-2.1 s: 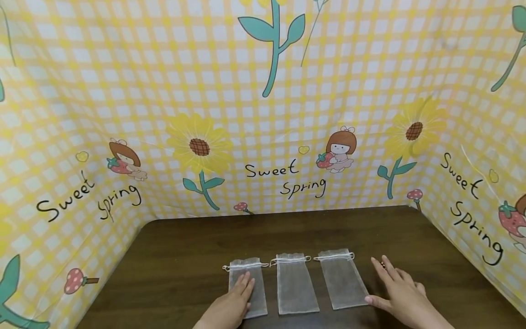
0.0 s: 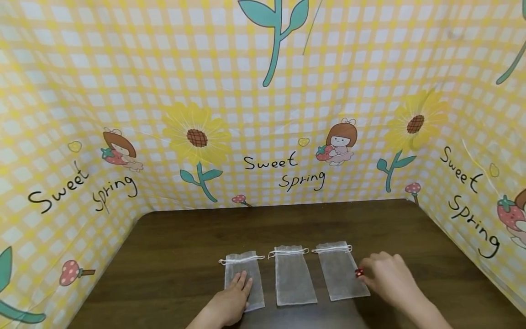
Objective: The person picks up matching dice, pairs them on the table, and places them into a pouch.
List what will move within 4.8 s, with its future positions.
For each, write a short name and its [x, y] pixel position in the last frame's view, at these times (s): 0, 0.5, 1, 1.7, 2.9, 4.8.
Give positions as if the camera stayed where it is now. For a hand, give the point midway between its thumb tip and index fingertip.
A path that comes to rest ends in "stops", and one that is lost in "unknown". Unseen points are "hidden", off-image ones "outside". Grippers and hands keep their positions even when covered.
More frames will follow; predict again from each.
right hand: [348, 275] outside [302, 322] [362, 253] [370, 257] outside

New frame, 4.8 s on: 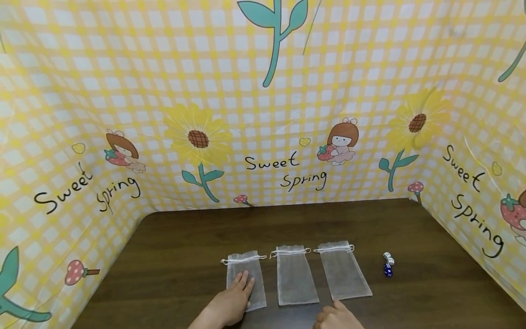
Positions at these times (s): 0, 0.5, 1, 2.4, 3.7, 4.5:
sheer white drawstring pouch: [247, 281] [247, 281] [247, 282] [253, 275] [284, 285] [292, 302]
left hand: [244, 289] [244, 290] [243, 290] [243, 286] [270, 282] [266, 286]
right hand: outside [315, 322] [315, 320] [298, 299] [304, 287] [306, 293]

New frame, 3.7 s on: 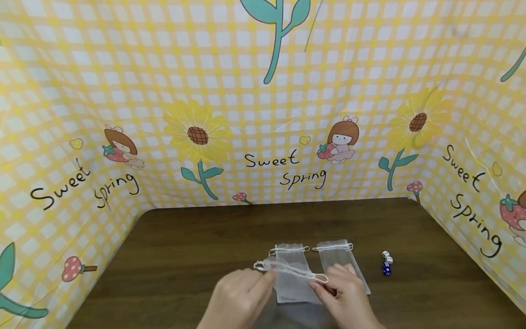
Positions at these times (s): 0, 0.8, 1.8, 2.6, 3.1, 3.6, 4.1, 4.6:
sheer white drawstring pouch: [284, 283] [292, 300] [283, 294] [279, 295] [286, 301] [285, 307] [286, 304] [280, 295]
red die with white pips: hidden hidden hidden hidden [309, 277] [287, 296] hidden hidden
left hand: [269, 281] [265, 284] [258, 282] [254, 291] [261, 299] [263, 303] [261, 301] [256, 294]
right hand: [303, 285] [306, 292] [296, 301] [313, 328] [295, 279] [277, 296] [289, 285] [296, 320]

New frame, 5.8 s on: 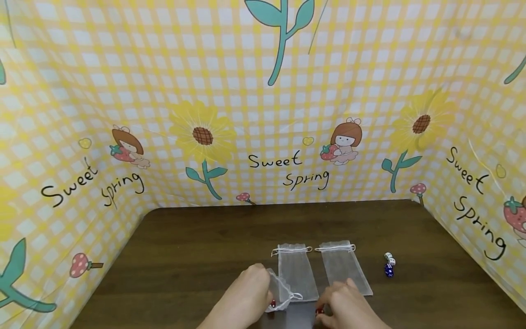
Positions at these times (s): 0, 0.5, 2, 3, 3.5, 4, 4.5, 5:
sheer white drawstring pouch: [279, 293] [280, 295] [296, 298] [291, 295] [288, 292] [290, 291] [291, 299] [303, 286]
red die with white pips: [320, 312] [335, 284] [303, 269] [288, 301] [286, 303] [286, 300] [300, 317] [316, 305]
red die with white pips: [273, 303] [274, 305] [287, 308] [284, 305] [280, 305] [280, 301] [293, 315] [308, 306]
left hand: [254, 295] [254, 295] [271, 298] [273, 292] [268, 289] [267, 285] [269, 268] [267, 270]
right hand: [306, 313] [321, 284] [291, 268] [285, 278] [300, 286] [297, 299] [309, 285] [326, 270]

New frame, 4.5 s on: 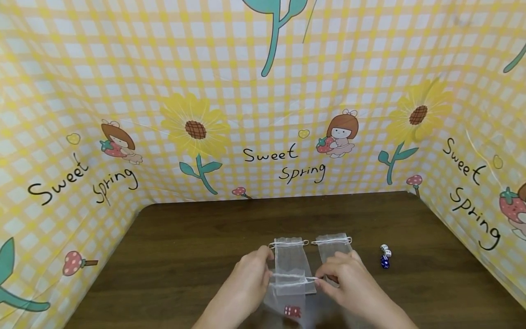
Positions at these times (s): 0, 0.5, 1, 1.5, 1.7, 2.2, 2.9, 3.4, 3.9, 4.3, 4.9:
sheer white drawstring pouch: [287, 294] [300, 281] [297, 278] [294, 275] [294, 274] [295, 274] [294, 275] [295, 277] [295, 275] [291, 271] [258, 280]
red die with white pips: [296, 313] [312, 300] [309, 287] [305, 285] [306, 287] [304, 283] [302, 284] [302, 289] [303, 288] [299, 278] [267, 290]
red die with white pips: [288, 311] [304, 301] [302, 290] [298, 286] [298, 290] [297, 286] [296, 287] [294, 292] [297, 291] [292, 280] [261, 292]
left hand: [264, 264] [262, 266] [254, 269] [248, 267] [247, 266] [245, 265] [242, 264] [238, 262] [230, 262] [228, 263] [195, 271]
right hand: [304, 280] [322, 265] [329, 263] [333, 262] [333, 261] [336, 261] [339, 261] [342, 260] [347, 260] [345, 257] [313, 265]

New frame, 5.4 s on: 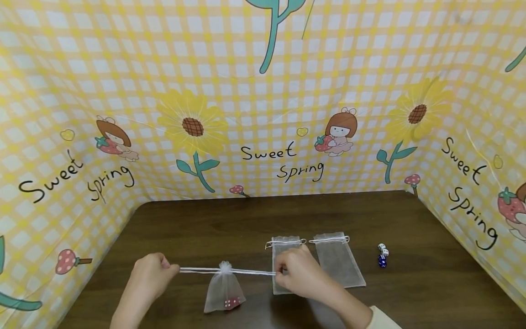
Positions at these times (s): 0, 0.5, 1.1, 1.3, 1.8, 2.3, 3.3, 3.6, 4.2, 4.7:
sheer white drawstring pouch: [224, 290] [229, 283] [229, 279] [230, 279] [227, 275] stops
blue die with white pips: [382, 264] [382, 264] [382, 264] [382, 264] [382, 264] hidden hidden [382, 262] [327, 274] [301, 320]
left hand: [168, 269] [178, 254] [184, 269] [188, 268] [248, 249] [279, 278] [278, 284] stops
right hand: [272, 272] [260, 256] [255, 267] [255, 265] [288, 242] [332, 253] [376, 263] [373, 263] [320, 273] [296, 318]

